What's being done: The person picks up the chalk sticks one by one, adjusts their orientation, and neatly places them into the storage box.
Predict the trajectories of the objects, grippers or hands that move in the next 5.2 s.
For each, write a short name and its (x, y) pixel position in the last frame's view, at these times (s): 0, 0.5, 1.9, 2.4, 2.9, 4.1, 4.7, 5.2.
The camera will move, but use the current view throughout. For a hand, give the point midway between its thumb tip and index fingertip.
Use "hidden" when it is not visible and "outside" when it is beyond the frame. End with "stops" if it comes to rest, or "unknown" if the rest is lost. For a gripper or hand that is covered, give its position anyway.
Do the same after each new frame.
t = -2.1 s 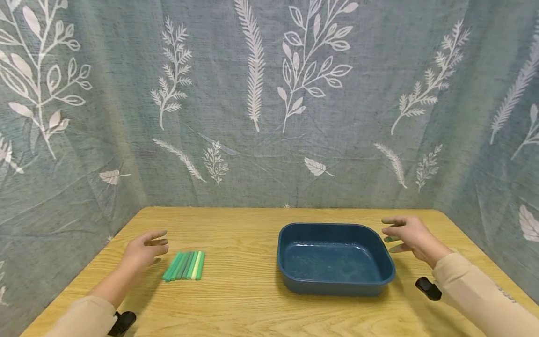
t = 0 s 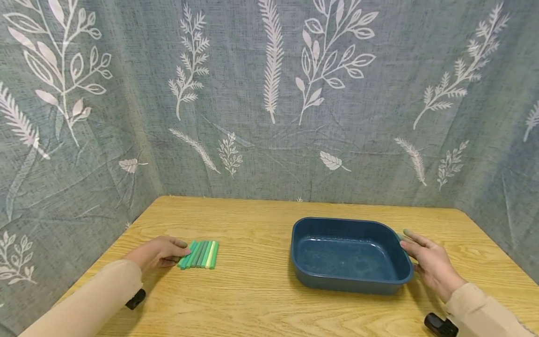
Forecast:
light green chalk stick: (186, 253) (184, 254) (177, 253) (183, 246) hidden (261, 241) (293, 237) (316, 234)

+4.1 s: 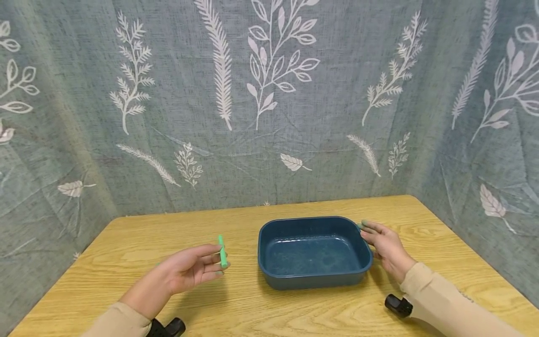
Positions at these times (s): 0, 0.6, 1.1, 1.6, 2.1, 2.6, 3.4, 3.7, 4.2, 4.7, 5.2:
light green chalk stick: (222, 252) (255, 243) (278, 237) (297, 225) (310, 223) (326, 225) (337, 237) (341, 244) (341, 248) (347, 253) (347, 253)
left hand: (214, 243) (245, 235) (265, 230) (285, 220) (299, 218) (315, 220) (327, 233) (330, 239) (328, 243) (320, 230) (301, 217)

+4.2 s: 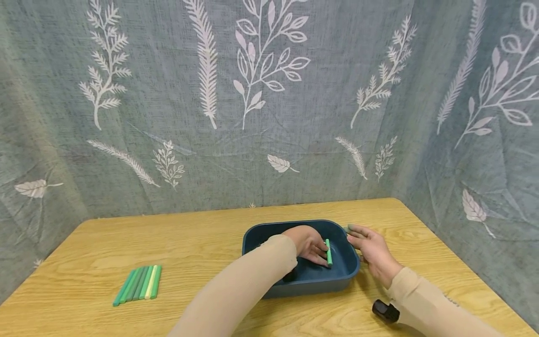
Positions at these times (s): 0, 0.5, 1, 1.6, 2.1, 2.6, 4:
left hand: (316, 247) (308, 235) (288, 221) (257, 230) (232, 234) (197, 243) (118, 260)

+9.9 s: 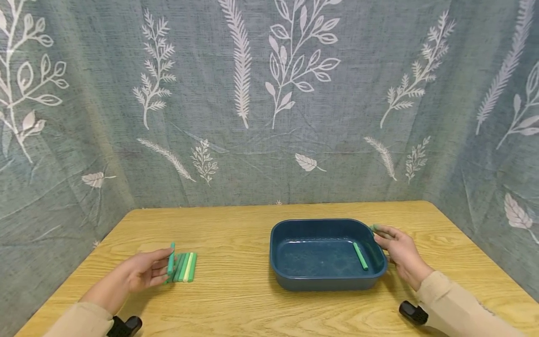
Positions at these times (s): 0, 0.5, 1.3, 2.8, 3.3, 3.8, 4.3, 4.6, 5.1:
teal green chalk stick: hidden hidden (212, 255) (270, 240) (291, 235) (309, 226) (325, 223) (331, 228) (342, 243)

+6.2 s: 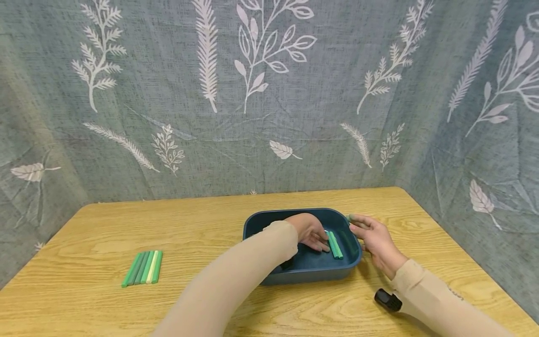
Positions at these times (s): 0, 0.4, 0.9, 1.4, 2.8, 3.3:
left hand: (315, 237) (310, 227) (292, 218) (267, 219) (226, 226) (202, 227)

